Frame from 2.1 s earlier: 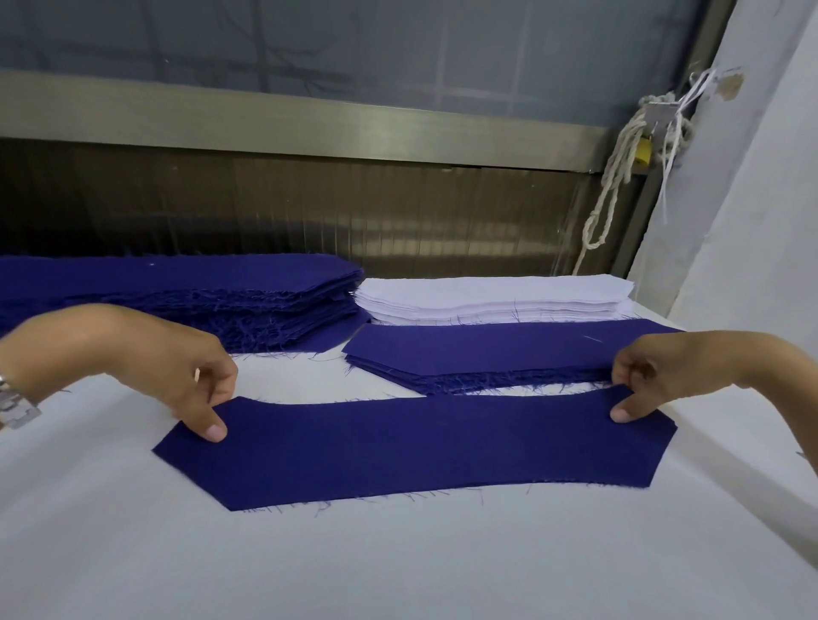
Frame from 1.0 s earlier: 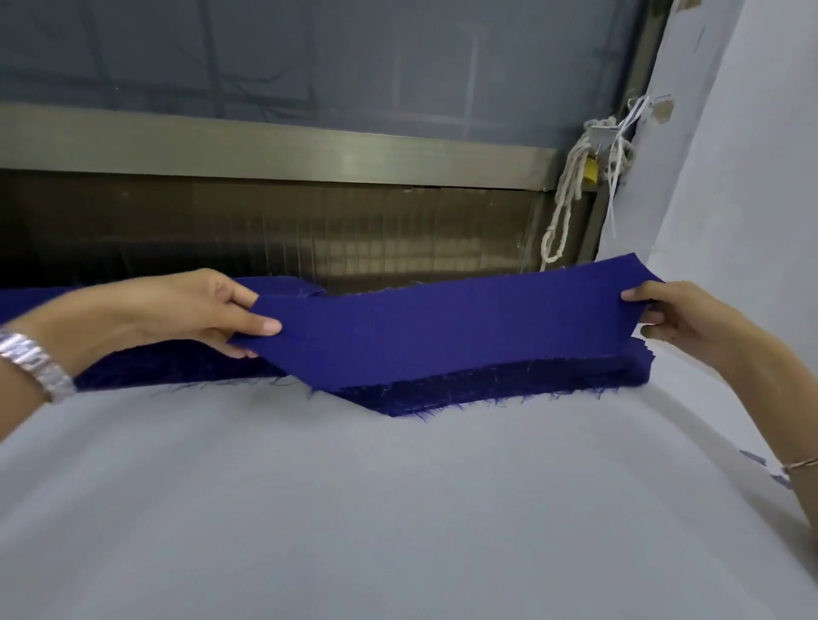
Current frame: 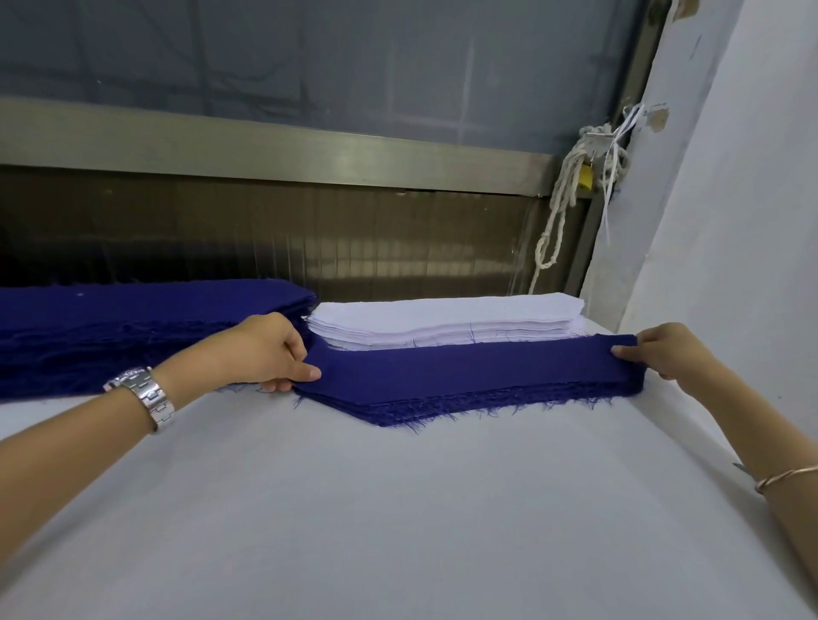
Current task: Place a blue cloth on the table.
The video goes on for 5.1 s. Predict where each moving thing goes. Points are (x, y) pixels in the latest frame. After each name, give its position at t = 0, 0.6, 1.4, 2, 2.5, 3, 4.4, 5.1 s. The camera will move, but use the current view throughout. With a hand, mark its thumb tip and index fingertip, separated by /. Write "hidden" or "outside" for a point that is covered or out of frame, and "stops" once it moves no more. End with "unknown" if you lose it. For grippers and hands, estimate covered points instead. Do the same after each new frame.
blue cloth piece: (115, 303) (115, 303) (2, 307) (3, 307) (10, 308) (28, 290) (358, 463) (367, 481)
left hand: (317, 373)/(302, 378) (147, 261)/(136, 267) (24, 305)/(30, 303) (19, 308)/(25, 305) (20, 305)/(25, 305) outside (129, 459)/(123, 463) (127, 497)/(117, 463)
right hand: (616, 357)/(649, 359) (521, 317)/(520, 304) (279, 282)/(281, 289) (282, 271)/(288, 260) (281, 251)/(287, 258) (286, 251)/(281, 247) (555, 409)/(576, 395) (564, 434)/(583, 414)

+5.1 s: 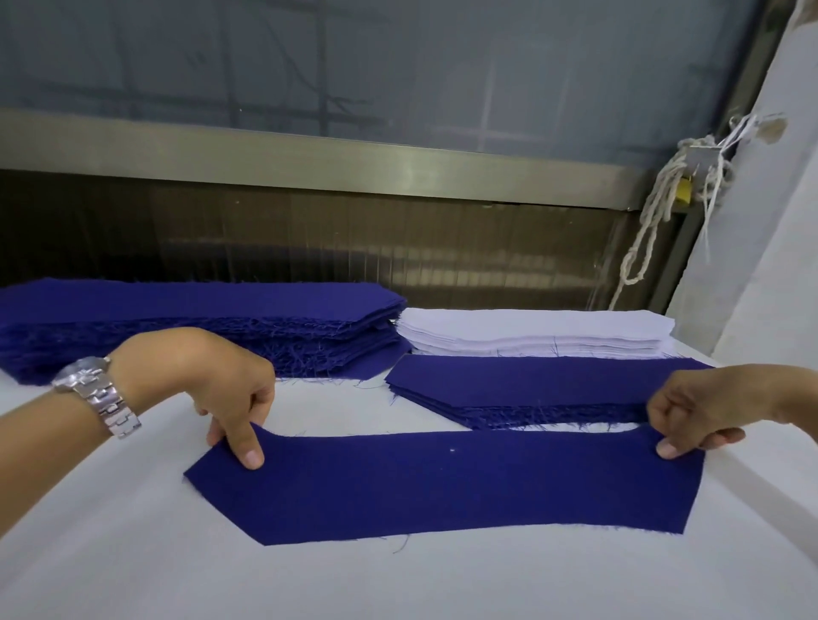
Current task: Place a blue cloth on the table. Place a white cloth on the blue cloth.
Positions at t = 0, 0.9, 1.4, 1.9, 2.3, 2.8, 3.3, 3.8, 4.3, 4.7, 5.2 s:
blue cloth piece: (460, 481) (461, 503) stops
white cloth piece: (539, 325) (535, 324) (532, 326) (531, 325) (531, 325) (538, 324) (543, 312) (529, 300) (458, 443) (450, 474) (450, 475)
left hand: (259, 468)/(249, 438) (435, 290)/(428, 294) (428, 309)/(417, 312) (429, 313)/(414, 315) (430, 313)/(430, 298) (429, 313)/(440, 305) (438, 286)/(433, 285) (380, 266)/(369, 285) (262, 412)/(225, 436) (256, 442)/(193, 459) (260, 446)/(199, 461)
right hand: (662, 458)/(684, 438) (671, 313)/(665, 323) (653, 315)/(659, 328) (657, 314)/(652, 310) (655, 313)/(641, 317) (655, 313)/(670, 321) (678, 300)/(675, 297) (684, 289)/(680, 287) (645, 417)/(638, 419) (637, 448)/(631, 449) (635, 441)/(642, 447)

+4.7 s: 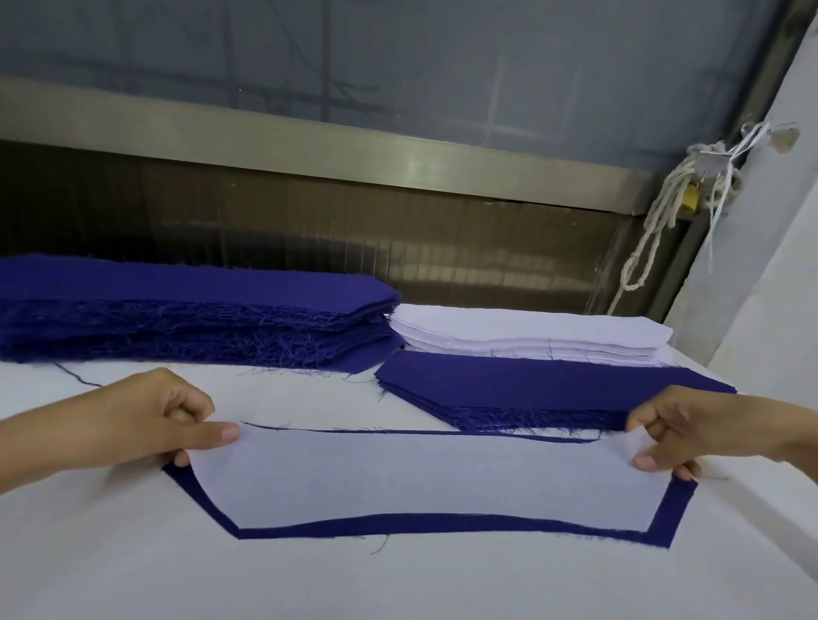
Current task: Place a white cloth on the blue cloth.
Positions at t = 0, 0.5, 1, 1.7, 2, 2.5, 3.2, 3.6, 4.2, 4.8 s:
left hand: (238, 432)/(172, 446) (241, 437)/(178, 449) (254, 435)/(192, 458) (235, 431)/(173, 450) (221, 429)/(154, 450) (334, 323)/(320, 333) (429, 302)/(430, 308) (429, 306)/(428, 307) (427, 309)/(429, 292) (430, 297)/(428, 294)
right hand: (627, 457)/(621, 458) (626, 450)/(633, 456) (628, 450)/(623, 451) (651, 456)/(652, 445) (652, 457)/(655, 450) (648, 346)/(648, 357) (654, 321)/(657, 332) (654, 321)/(655, 336) (657, 321)/(652, 319) (668, 319)/(667, 315)

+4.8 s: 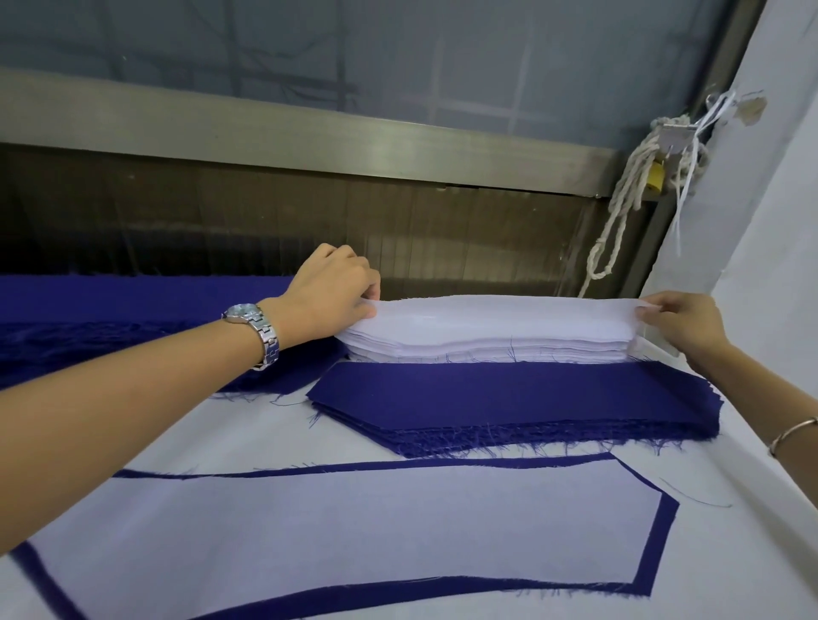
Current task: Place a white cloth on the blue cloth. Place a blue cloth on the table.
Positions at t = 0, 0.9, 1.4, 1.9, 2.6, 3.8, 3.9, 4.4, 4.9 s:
white cloth piece: (496, 318) (415, 390) (391, 492) (395, 500) (396, 500) (411, 504) stops
left hand: (378, 298)/(376, 294) (168, 366)/(170, 388) (118, 483)/(46, 524) (123, 494)/(28, 525) (117, 512)/(55, 522) (120, 335)/(130, 328) (141, 305)/(154, 297) (115, 284)/(128, 270) (104, 289)/(110, 277)
right hand: (638, 309)/(636, 304) (613, 377)/(641, 386) (606, 454)/(616, 455) (614, 464)/(622, 465) (619, 478)/(621, 464) (494, 358)/(489, 365) (443, 325)/(436, 332) (326, 280)/(311, 274) (295, 277)/(298, 258)

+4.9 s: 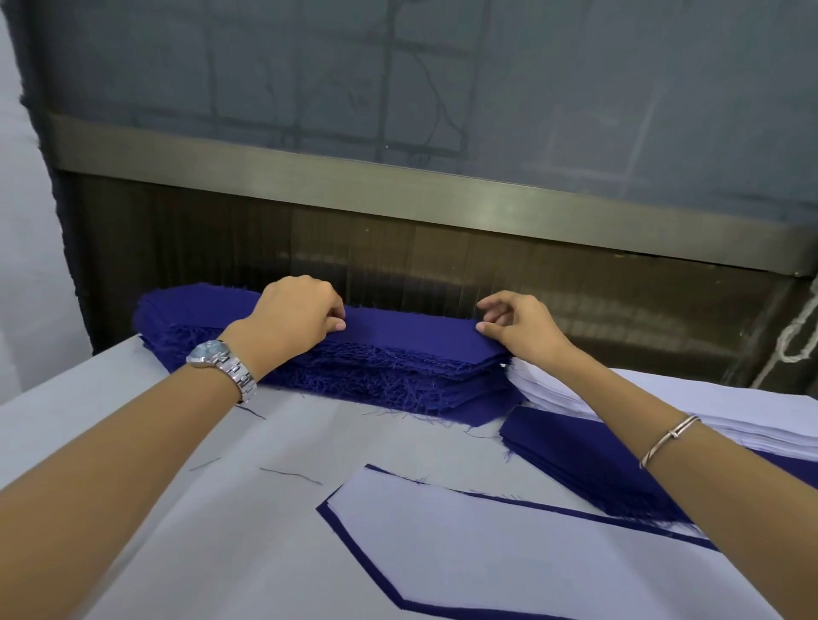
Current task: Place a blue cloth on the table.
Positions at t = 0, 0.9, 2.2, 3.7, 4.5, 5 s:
blue cloth piece: (354, 327) (350, 327) (640, 409) (669, 607) (662, 605) (596, 574)
left hand: (346, 317)/(345, 307) (334, 314)/(331, 282) (337, 294)/(338, 296) (398, 489)/(342, 515) (387, 494)/(325, 507) (355, 457)/(293, 464)
right hand: (479, 323)/(479, 306) (488, 312)/(495, 316) (715, 368)/(706, 376) outside/(803, 580) outside/(816, 575) outside

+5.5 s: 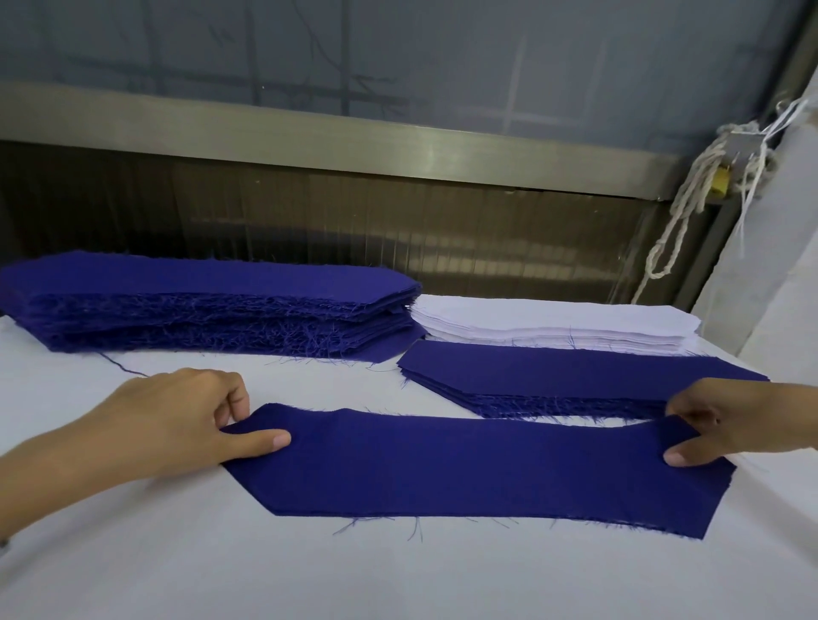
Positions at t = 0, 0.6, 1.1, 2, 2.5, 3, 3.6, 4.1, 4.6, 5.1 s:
blue cloth piece: (479, 467) (479, 469) (503, 391) (582, 370) stops
left hand: (285, 439)/(242, 422) (284, 427)/(284, 429) (293, 386)/(306, 376) (431, 342)/(417, 352) (425, 353)/(405, 368) (424, 347)/(415, 355) (425, 345)/(410, 340) (408, 301)/(397, 306) (212, 243)/(210, 242) (148, 262)/(151, 254)
right hand: (662, 450)/(672, 440) (675, 467)/(658, 459) (712, 383)/(680, 377) (730, 369)/(752, 382) (738, 377)/(761, 388) (743, 383)/(762, 393) (748, 385)/(765, 399) (744, 386)/(783, 380) (528, 299)/(519, 304) (391, 267)/(392, 281)

